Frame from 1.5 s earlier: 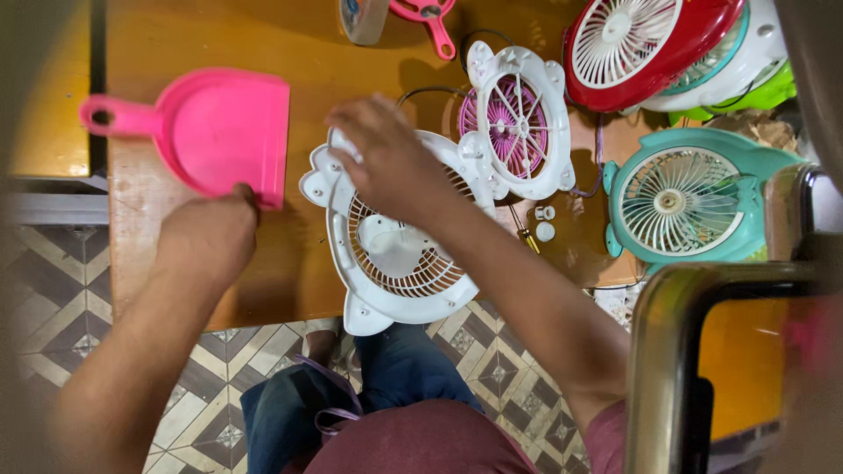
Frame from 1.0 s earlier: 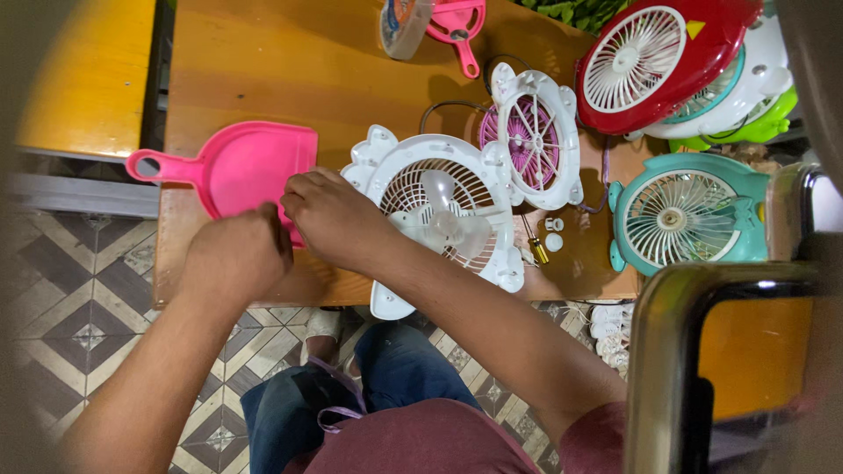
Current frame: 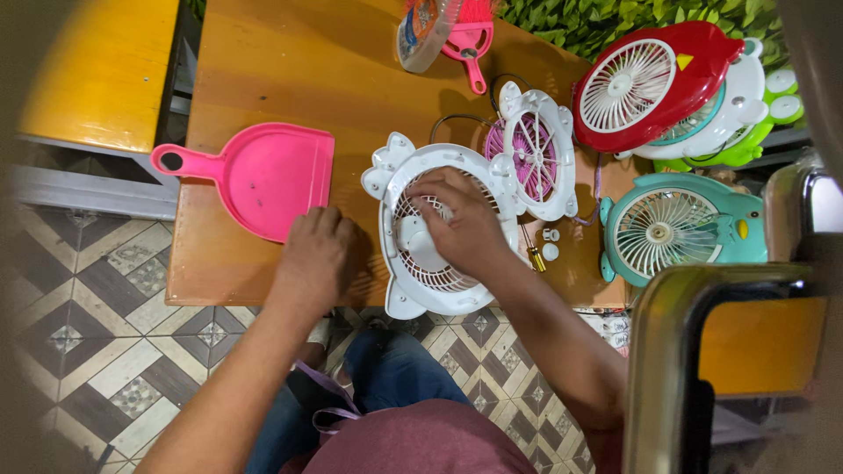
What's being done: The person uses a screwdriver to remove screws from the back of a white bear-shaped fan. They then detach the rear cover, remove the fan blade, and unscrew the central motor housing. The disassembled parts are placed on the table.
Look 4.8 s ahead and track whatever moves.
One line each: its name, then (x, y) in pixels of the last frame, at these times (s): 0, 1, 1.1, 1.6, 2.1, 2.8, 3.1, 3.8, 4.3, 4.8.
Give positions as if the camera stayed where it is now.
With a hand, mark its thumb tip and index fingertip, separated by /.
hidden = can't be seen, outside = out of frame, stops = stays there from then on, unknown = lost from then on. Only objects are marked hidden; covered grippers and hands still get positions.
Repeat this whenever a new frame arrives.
white bear-shaped fan housing with motor: (447, 228) (447, 228) (447, 228) (447, 228) (451, 230) (546, 184) (488, 199) (443, 218) (440, 220) (440, 230)
translucent three-wing fan blade: (455, 229) (455, 229) (455, 229) (455, 229) (462, 232) (563, 184) (498, 200) (447, 218) (443, 221) (451, 231)
left hand: (339, 260)/(343, 233) (289, 215)/(277, 204) (284, 214)/(272, 200) (314, 213)/(300, 206) (403, 221)/(388, 234) (495, 160)/(470, 204) (430, 177)/(415, 205) (385, 207)/(378, 225) (375, 213)/(373, 225) (334, 253)/(363, 269)
right hand: (415, 205)/(410, 193) (319, 212)/(317, 199) (319, 217)/(316, 204) (479, 220)/(484, 204) (500, 246)/(496, 245) (601, 204)/(588, 202) (543, 221)/(539, 225) (519, 250)/(497, 238) (500, 270)/(478, 264) (565, 268)/(551, 251)

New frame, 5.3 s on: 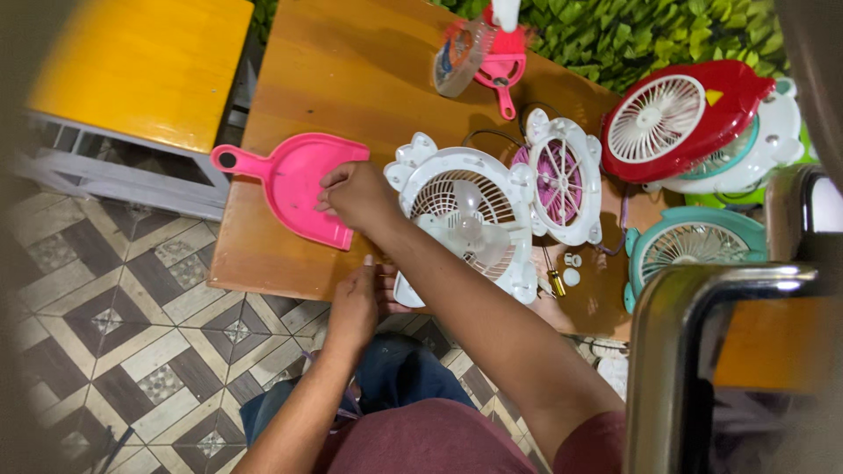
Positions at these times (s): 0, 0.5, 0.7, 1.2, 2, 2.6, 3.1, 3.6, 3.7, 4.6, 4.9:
left hand: (368, 258)/(399, 270) (392, 270)/(411, 280) (407, 279)/(417, 282) (412, 288)/(415, 296) (410, 277)/(412, 283) (415, 273)/(413, 276) (410, 270)/(407, 272) (414, 270)/(413, 271) (413, 274)/(412, 276) (410, 284)/(413, 286) (412, 282)/(415, 287)
right hand: (326, 192)/(321, 187) (328, 163)/(316, 161) (344, 172)/(333, 165) (549, 213)/(546, 205) (556, 191)/(551, 178) (565, 185)/(558, 170) (557, 189)/(554, 172) (557, 187)/(553, 171) (552, 186)/(543, 174) (476, 159)/(474, 160) (479, 155)/(469, 157)

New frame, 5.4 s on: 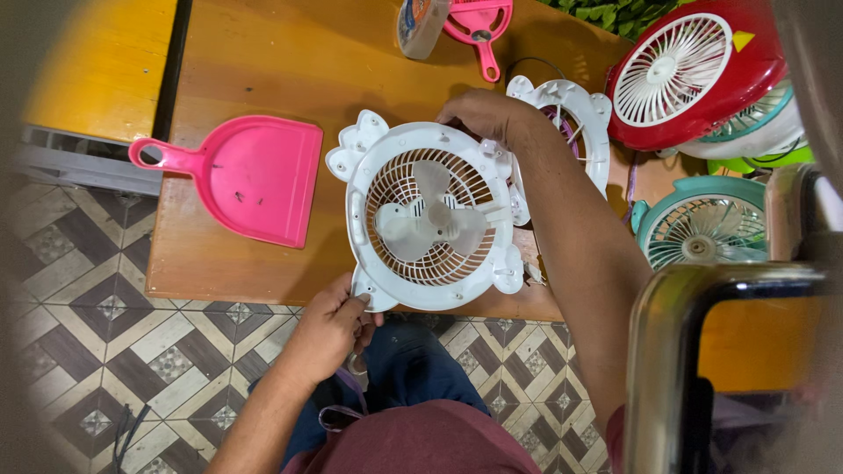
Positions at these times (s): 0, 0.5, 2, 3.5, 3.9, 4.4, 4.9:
left hand: (368, 293)/(376, 301) (367, 302)/(376, 310) (376, 305)/(386, 312) (375, 254)/(368, 196) (376, 252)/(363, 203) (396, 241)/(401, 227) (394, 244)/(403, 228)
right hand: (440, 118)/(437, 134) (440, 126)/(440, 134) (283, 188)/(291, 181) (423, 236)/(431, 201) (423, 239)/(432, 208) (431, 245)/(434, 210) (429, 244)/(433, 210)

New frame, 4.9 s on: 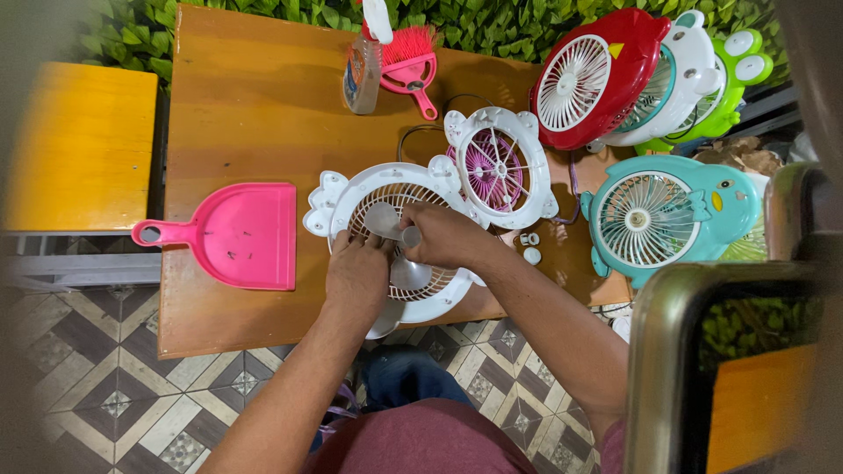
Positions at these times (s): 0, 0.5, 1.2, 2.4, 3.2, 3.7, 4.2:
translucent three-wing fan blade: (411, 237) (411, 239) (418, 210) (456, 217) (513, 170) (500, 169) (503, 164)
left hand: (380, 264)/(386, 249) (384, 264)/(387, 253) (396, 260)/(393, 237) (432, 229)/(430, 239) (373, 253)/(372, 246) (354, 272)/(318, 265) (343, 271)/(333, 265)
right hand: (409, 257)/(407, 228) (414, 258)/(409, 230) (414, 219)/(403, 198) (491, 205)/(462, 208) (536, 191)/(534, 191) (519, 187)/(523, 194) (510, 208)/(509, 205)

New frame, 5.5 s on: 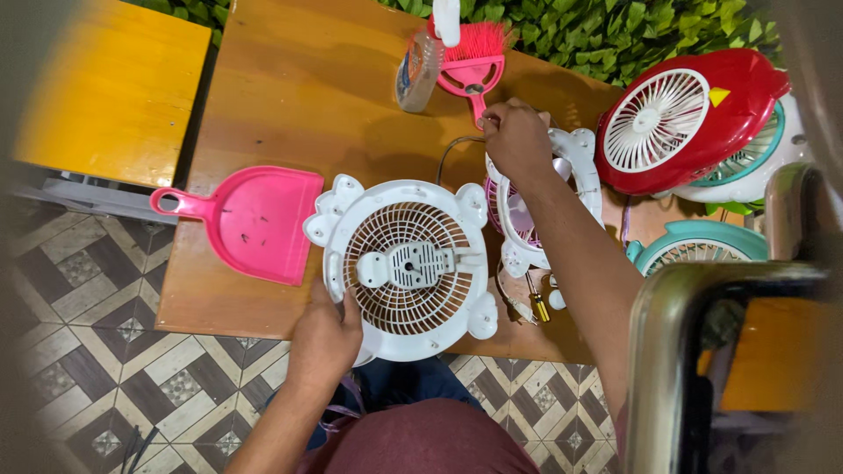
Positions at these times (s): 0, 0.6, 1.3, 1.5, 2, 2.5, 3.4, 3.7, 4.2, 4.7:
yellow-handled screwdriver: (537, 302) (537, 302) (537, 302) (537, 302) (567, 317) (504, 269) (412, 255) (401, 254) (381, 253) (384, 252)
right hand: (485, 124)/(486, 123) (486, 118)/(492, 117) (572, 245)/(575, 244) (566, 308)/(570, 300) (567, 322)/(576, 317) (507, 282)/(508, 268) (412, 265)/(414, 250) (380, 259)/(398, 247) (375, 257)/(393, 248) (387, 266)/(393, 246)

